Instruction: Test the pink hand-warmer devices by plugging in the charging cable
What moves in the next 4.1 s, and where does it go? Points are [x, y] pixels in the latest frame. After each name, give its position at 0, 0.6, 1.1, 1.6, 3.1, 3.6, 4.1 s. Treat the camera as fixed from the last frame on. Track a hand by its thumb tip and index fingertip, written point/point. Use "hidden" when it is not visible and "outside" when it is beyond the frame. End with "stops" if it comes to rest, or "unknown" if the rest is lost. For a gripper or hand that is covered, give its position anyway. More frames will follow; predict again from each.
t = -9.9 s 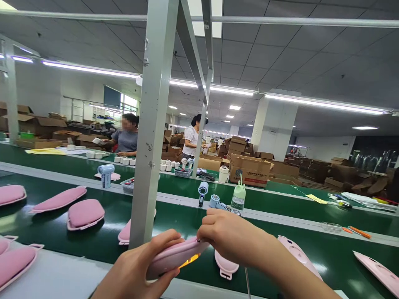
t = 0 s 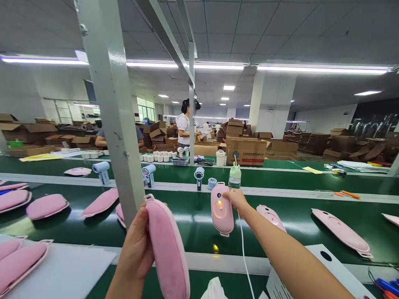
pink hand warmer: [222, 209] [216, 222] stops
pink hand warmer: [167, 249] [169, 229] [181, 203] [143, 239] [157, 223] [157, 225] [156, 227]
white charging cable: [243, 249] [240, 247] [222, 249] [190, 254] [208, 242] [236, 242] [223, 250]
left hand: [151, 206]/[159, 204] [148, 202]/[140, 204] [171, 213]/[167, 189] [121, 201]/[130, 205] [157, 216]/[153, 201] unknown

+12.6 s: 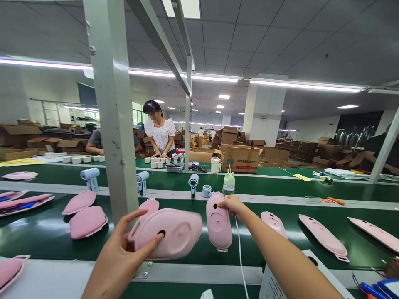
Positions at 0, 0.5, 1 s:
pink hand warmer: [219, 222] [205, 238] [205, 238]
pink hand warmer: [167, 234] [148, 257] [128, 258]
white charging cable: [240, 256] [233, 253] [207, 263]
left hand: [168, 231]/[151, 214] [139, 222]/[135, 215] [109, 222]/[109, 212]
right hand: [216, 201]/[217, 202] [210, 194]/[209, 196] [164, 242]/[157, 254]

